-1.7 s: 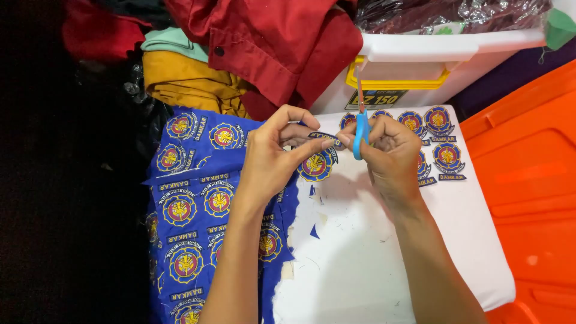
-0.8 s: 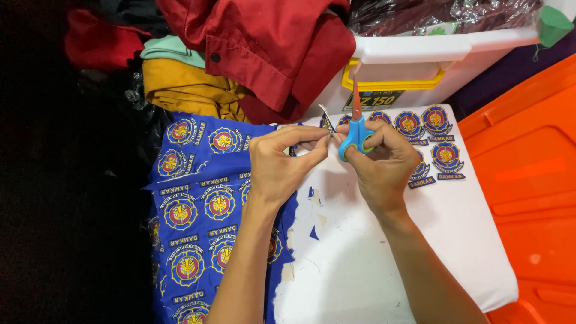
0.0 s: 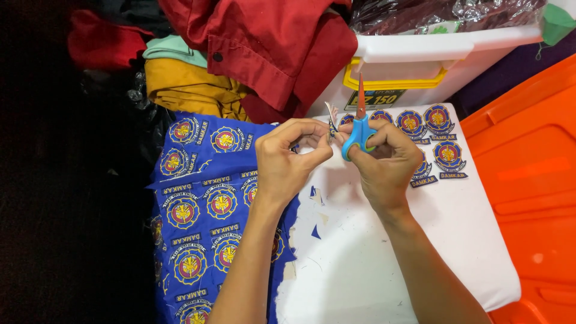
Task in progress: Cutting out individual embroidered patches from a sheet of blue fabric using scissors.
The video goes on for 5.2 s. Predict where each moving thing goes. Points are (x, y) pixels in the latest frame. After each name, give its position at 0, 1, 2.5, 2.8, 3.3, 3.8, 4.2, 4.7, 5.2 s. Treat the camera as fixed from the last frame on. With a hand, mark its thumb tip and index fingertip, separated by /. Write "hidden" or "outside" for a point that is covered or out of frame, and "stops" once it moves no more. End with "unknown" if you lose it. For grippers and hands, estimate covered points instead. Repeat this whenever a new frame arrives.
blue-handled scissors: (361, 122) (364, 117) (334, 153) (333, 152) (359, 118) (383, 107) (391, 104) (370, 115) (360, 116)
embroidered DAMKAR patch: (331, 123) (311, 141) (288, 129) (287, 129) (297, 133) (334, 134) (338, 135) (322, 156) (315, 145)
left hand: (330, 136)/(326, 133) (330, 140)/(326, 133) (299, 121)/(296, 117) (298, 121)/(295, 117) (309, 126)/(308, 121) (333, 145)/(333, 143) (329, 148)/(307, 131) (326, 146)/(325, 138) (329, 144)/(320, 116)
right hand: (338, 136)/(364, 153) (338, 135)/(368, 151) (332, 174)/(344, 190) (331, 175)/(347, 188) (342, 138)/(359, 155) (355, 121)/(382, 141) (366, 120)/(390, 137) (348, 136)/(369, 148) (338, 136)/(365, 149)

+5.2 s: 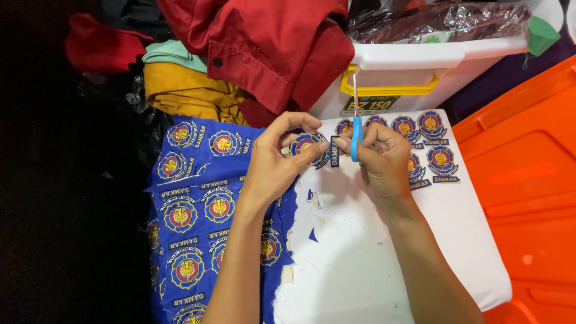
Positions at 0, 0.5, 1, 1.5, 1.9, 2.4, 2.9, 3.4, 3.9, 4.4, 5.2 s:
blue-handled scissors: (356, 121) (353, 124) (358, 122) (350, 128) (349, 128) (370, 116) (356, 123) (354, 123) (366, 119) (356, 122) (342, 134)
embroidered DAMKAR patch: (312, 149) (314, 149) (315, 148) (317, 149) (317, 151) (328, 143) (306, 146) (298, 146) (290, 147) (299, 134) (288, 109)
left hand: (327, 148)/(318, 121) (329, 140)/(328, 135) (324, 137)/(323, 134) (328, 141)/(330, 138) (326, 141)/(325, 146) (317, 164)/(323, 173) (332, 157)/(321, 121) (323, 151)/(313, 122) (317, 153)/(307, 123) (313, 150)/(309, 138) (302, 131)/(299, 108)
right hand: (335, 140)/(362, 153) (331, 144)/(356, 157) (338, 140)/(363, 154) (337, 150)/(355, 157) (344, 151)/(357, 156) (348, 135)/(374, 151) (337, 142)/(362, 155) (332, 139)/(357, 156) (341, 137)/(369, 152) (336, 143)/(357, 161) (325, 157)/(350, 146)

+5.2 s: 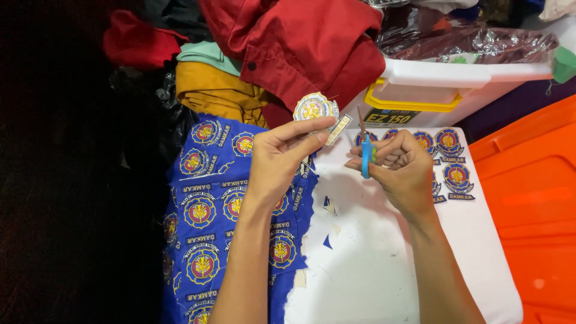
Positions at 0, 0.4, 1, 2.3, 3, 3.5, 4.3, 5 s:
blue-handled scissors: (366, 143) (371, 141) (382, 136) (375, 136) (350, 159) (328, 164) (333, 161) (335, 157)
embroidered DAMKAR patch: (320, 115) (312, 139) (321, 137) (351, 164) (327, 151) (319, 146) (323, 146) (327, 147)
left hand: (331, 137)/(330, 115) (342, 144)/(335, 128) (337, 137)/(325, 132) (350, 136)/(353, 139) (320, 121)/(322, 122) (310, 115)/(312, 117) (312, 119)/(316, 121) (314, 118)/(320, 122)
right hand: (348, 165)/(373, 155) (344, 160)/(368, 140) (356, 153)/(375, 156) (352, 149)/(376, 162) (336, 180)/(341, 192) (328, 175)/(323, 204) (349, 162)/(328, 199) (357, 161)/(332, 199)

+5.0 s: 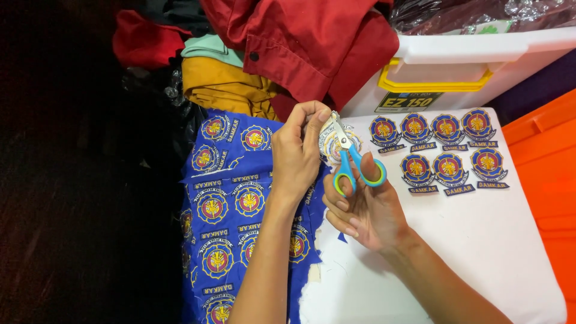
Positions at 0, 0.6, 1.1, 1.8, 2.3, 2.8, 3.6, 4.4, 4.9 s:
blue-handled scissors: (347, 150) (348, 150) (344, 152) (343, 152) (402, 129) (407, 119) (389, 126) (386, 130) (385, 129)
embroidered DAMKAR patch: (337, 140) (338, 140) (337, 139) (337, 140) (339, 145) (375, 132) (359, 135) (355, 163) (350, 159)
left hand: (323, 110)/(329, 113) (322, 110)/(328, 113) (320, 109)/(327, 112) (322, 110)/(327, 114) (324, 112)/(329, 116) (336, 120)/(338, 124) (363, 143)/(352, 113) (356, 137)/(355, 133) (350, 125)/(353, 128)
right hand: (371, 153)/(345, 195) (367, 153)/(343, 194) (362, 155)/(345, 195) (351, 157)/(338, 193) (381, 141)/(381, 158) (382, 136)/(412, 150) (359, 144)/(389, 156) (364, 151)/(394, 159) (358, 148)/(388, 159)

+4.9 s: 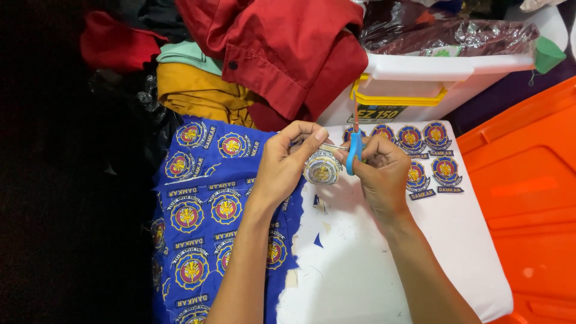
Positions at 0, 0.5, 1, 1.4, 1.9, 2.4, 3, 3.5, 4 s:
blue-handled scissors: (356, 136) (348, 141) (341, 174) (340, 176) (342, 176) (380, 130) (342, 139) (364, 130) (368, 138)
embroidered DAMKAR patch: (324, 164) (307, 163) (298, 165) (298, 170) (296, 172) (303, 190) (307, 161) (336, 159) (346, 153)
left hand: (324, 132)/(327, 135) (315, 128)/(319, 133) (311, 130)/(316, 135) (313, 137)/(319, 138) (306, 131)/(311, 134) (323, 162)/(335, 174) (310, 156)/(319, 119) (331, 158)/(326, 135) (338, 150)/(334, 140)
right hand: (331, 154)/(359, 164) (323, 159)/(347, 169) (340, 204)/(359, 197) (338, 207)/(361, 201) (342, 205)/(363, 201) (360, 152)/(379, 164) (322, 159)/(345, 170) (344, 144)/(366, 159) (352, 155)/(374, 169)

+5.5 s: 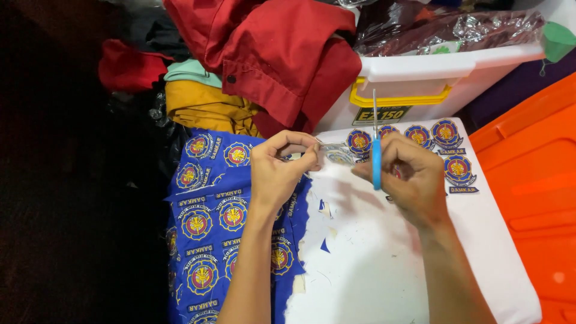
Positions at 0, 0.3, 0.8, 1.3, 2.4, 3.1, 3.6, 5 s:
blue-handled scissors: (376, 144) (342, 198) (339, 177) (338, 171) (338, 170) (365, 148) (369, 135) (369, 134)
embroidered DAMKAR patch: (337, 154) (326, 153) (324, 140) (322, 140) (321, 140) (321, 141) (343, 153) (338, 164)
left hand: (316, 148)/(316, 142) (316, 147)/(314, 139) (311, 142)/(306, 138) (310, 143)/(305, 137) (309, 145)/(307, 141) (308, 144)/(306, 139) (326, 155)/(324, 146) (341, 153)/(339, 147)
right hand: (351, 169)/(377, 179) (348, 234)/(366, 230) (337, 200)/(352, 213) (335, 194)/(350, 208) (335, 191)/(354, 205) (358, 170)/(373, 183) (347, 153)/(377, 162) (343, 152)/(372, 165)

